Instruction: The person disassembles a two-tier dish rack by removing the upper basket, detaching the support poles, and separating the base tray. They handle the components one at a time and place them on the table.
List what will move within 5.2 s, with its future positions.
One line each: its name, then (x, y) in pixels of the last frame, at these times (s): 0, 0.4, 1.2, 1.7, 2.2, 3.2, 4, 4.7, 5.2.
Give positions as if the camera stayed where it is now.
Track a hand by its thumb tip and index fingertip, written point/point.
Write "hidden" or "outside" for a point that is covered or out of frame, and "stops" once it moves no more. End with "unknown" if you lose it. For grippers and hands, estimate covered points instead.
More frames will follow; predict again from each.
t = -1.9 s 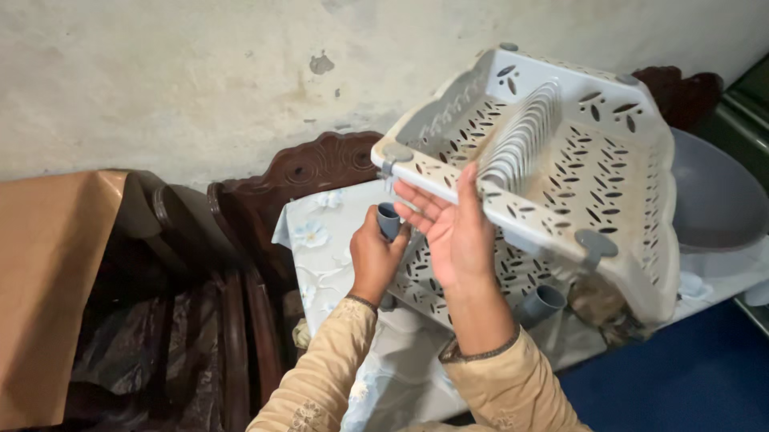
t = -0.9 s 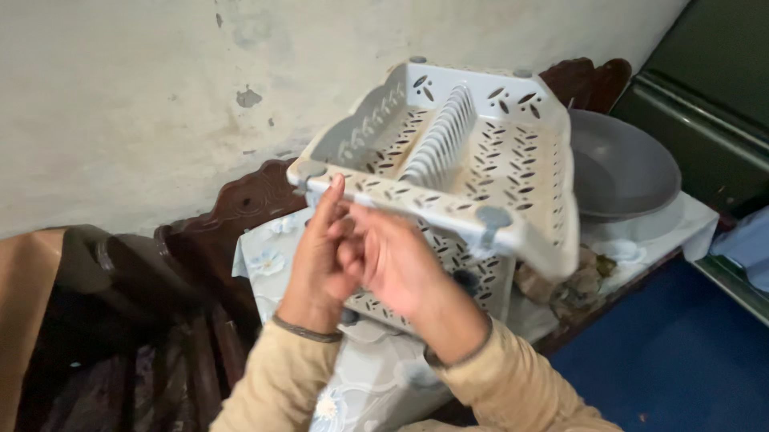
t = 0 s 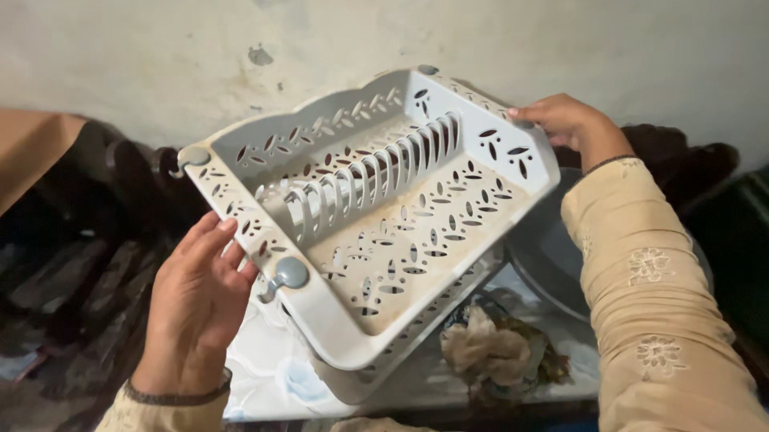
white basket with plate dividers: (373, 210) (386, 205) (388, 202) (374, 209) (371, 219) (360, 208) (365, 197) (393, 136) (437, 150)
left hand: (227, 226)/(237, 205) (269, 223)/(248, 193) (258, 234)/(232, 184) (209, 233)/(194, 187) (229, 250)/(210, 191) (209, 262)/(220, 252) (222, 222)/(228, 219) (191, 150)/(207, 133) (277, 191)/(285, 182)
right hand: (510, 116)/(519, 118) (505, 132)/(508, 133) (506, 114)/(511, 123) (496, 107)/(490, 122) (408, 82)/(421, 94) (455, 74)/(452, 81) (504, 140)/(513, 128) (566, 75)/(565, 51) (600, 116)/(608, 91)

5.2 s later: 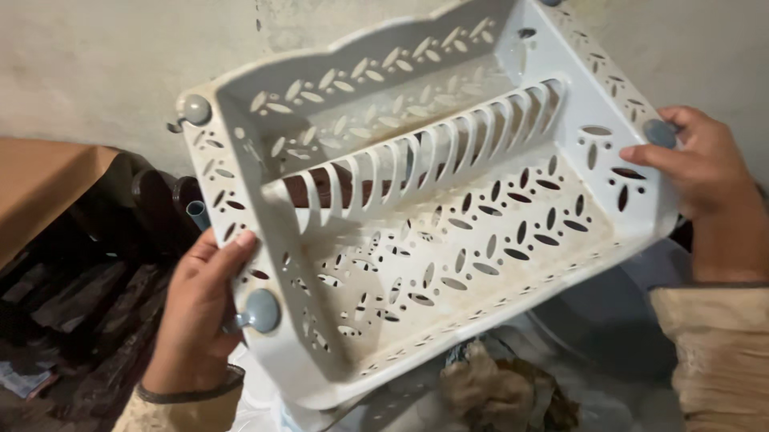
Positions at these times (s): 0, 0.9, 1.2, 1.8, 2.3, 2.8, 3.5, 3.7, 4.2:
white basket with plate dividers: (427, 192) (715, 197) outside outside outside outside outside outside outside
left hand: (244, 238)/(257, 226) (544, 234)/(532, 209) (708, 235)/(749, 190) (695, 279)/(709, 269) (676, 265)/(702, 247) (668, 272)/(703, 228) (734, 236)/(684, 235) (685, 228)/(660, 239) (638, 238)/(631, 257)
right hand: (626, 154)/(639, 124) outside outside outside outside outside (703, 263)/(703, 234) (687, 303)/(684, 263) (715, 328)/(730, 291)

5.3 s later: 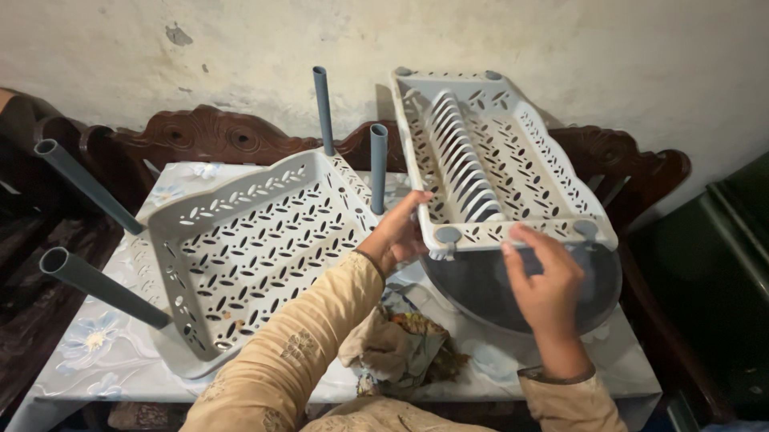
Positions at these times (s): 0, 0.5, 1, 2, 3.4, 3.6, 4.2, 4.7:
white basket with plate dividers: (499, 162) (469, 177) (466, 186) (449, 193) stops
white perforated flat basket: (258, 252) (258, 252) (258, 252) (258, 252) (242, 223) (239, 222) (230, 224) (209, 236)
gray support pole: (106, 289) (106, 289) (106, 289) (106, 289) outside outside outside (91, 194)
left hand: (427, 197)/(439, 204) (400, 214)/(417, 220) (393, 217)/(404, 223) (279, 272)/(276, 260) (107, 230)/(122, 238) (106, 227)/(119, 222) (114, 226)/(115, 241) (110, 228)/(86, 211)
right hand: (507, 246)/(517, 230) (537, 241)/(552, 219) (479, 239)/(487, 214) (288, 175)/(278, 155) outside (1, 211)/(27, 209) outside (215, 197)/(227, 198)

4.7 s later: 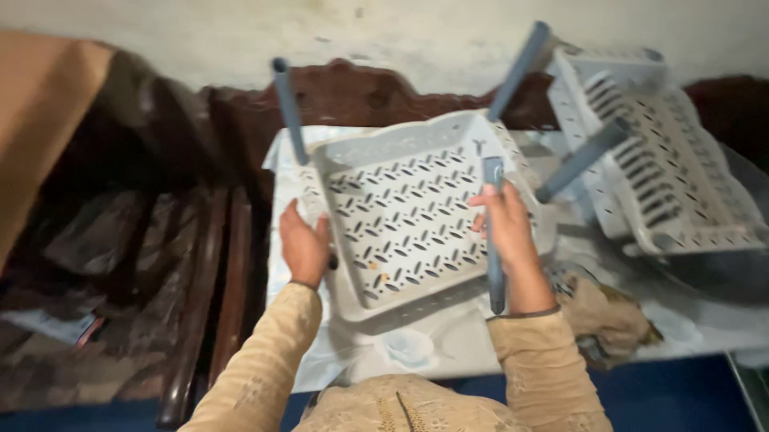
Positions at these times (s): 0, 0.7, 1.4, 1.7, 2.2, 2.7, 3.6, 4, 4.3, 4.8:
white perforated flat basket: (415, 216) (442, 211) (406, 204) (416, 206) (396, 201) (397, 203) (392, 201) (390, 204) (400, 202) (393, 202)
gray support pole: (494, 234) (567, 311) (576, 263) (614, 256) stops
gray support pole: (583, 160) (583, 160) (583, 160) (583, 160) (539, 186) (557, 192) (545, 251) (563, 247) stops
gray support pole: (518, 71) (518, 71) (518, 71) (518, 71) (518, 71) (518, 71) (518, 71) (518, 71) (518, 71) (522, 93)
left hand: (324, 217)/(293, 199) (487, 287)/(496, 261) (401, 293)/(401, 284) (453, 295)/(447, 267) (481, 279)/(476, 272) (483, 285)/(478, 276) (465, 281)/(475, 265) (462, 286)/(472, 271) (445, 243)/(443, 213) (426, 260)/(420, 211)
right hand: (489, 191)/(483, 186) (544, 290)/(555, 282) (538, 254)/(557, 243) (582, 234)/(575, 219) (521, 191)/(525, 207) (534, 191)/(538, 204) (529, 287)/(541, 263) (537, 276)/(560, 254) (520, 205)/(536, 186) (495, 120)/(507, 107)

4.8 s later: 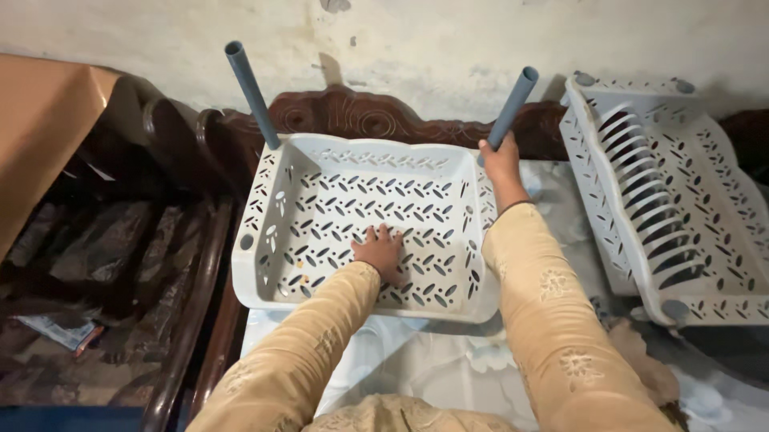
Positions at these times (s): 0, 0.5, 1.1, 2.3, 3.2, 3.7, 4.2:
white perforated flat basket: (367, 226) (368, 226) (376, 227) (364, 212) (355, 218) (356, 213) (348, 220)
gray support pole: (509, 113) (520, 107) (505, 82) (568, 285) (521, 276) stops
gray support pole: (252, 95) (252, 95) (252, 95) (252, 95) (252, 95) (242, 82) (229, 10)
left hand: (401, 287)/(399, 234) (401, 291)/(402, 230) (405, 291)/(404, 231) (399, 277)/(399, 219) (244, 206)/(230, 178) (255, 203)/(252, 169) (262, 209)/(258, 170)
right hand: (482, 140)/(497, 126) (491, 126)/(499, 126) (496, 82)/(516, 77) (519, 329)/(538, 306) (312, 180)/(316, 156) (217, 80)/(232, 82) outside

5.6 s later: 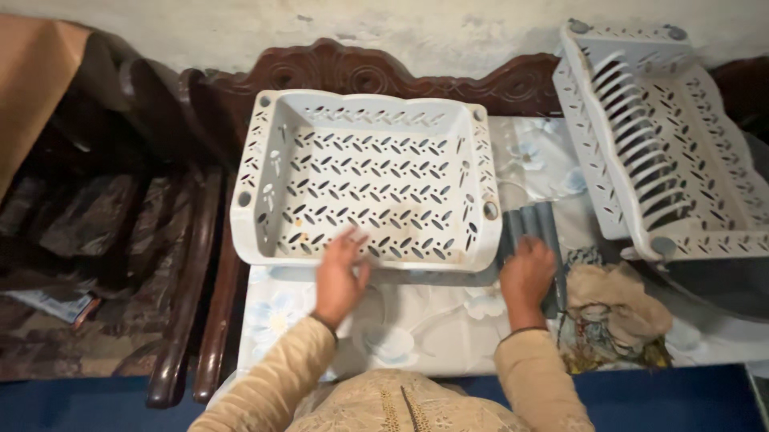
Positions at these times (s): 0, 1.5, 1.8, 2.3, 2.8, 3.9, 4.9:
white perforated flat basket: (367, 180) (364, 136) (349, 116) (368, 53) (356, 186) (270, 252) (270, 252)
gray support pole: (548, 234) hidden hidden hidden (541, 285) hidden hidden
gray drip tray: (415, 276) (366, 214) (366, 194) (229, 258) (8, 211) (423, 56) (471, 134)
left hand: (364, 264)/(366, 238) (321, 252)/(324, 259) (333, 248)/(337, 248) (174, 353)/(181, 344) outside (266, 212)/(260, 139) (325, 201)/(310, 176)
right hand: (514, 256)/(522, 240) (394, 181)/(409, 160) (386, 136)/(403, 112) (424, 114)/(449, 96) (383, 261)/(383, 253) (467, 190)/(492, 164) (503, 230)/(512, 204)

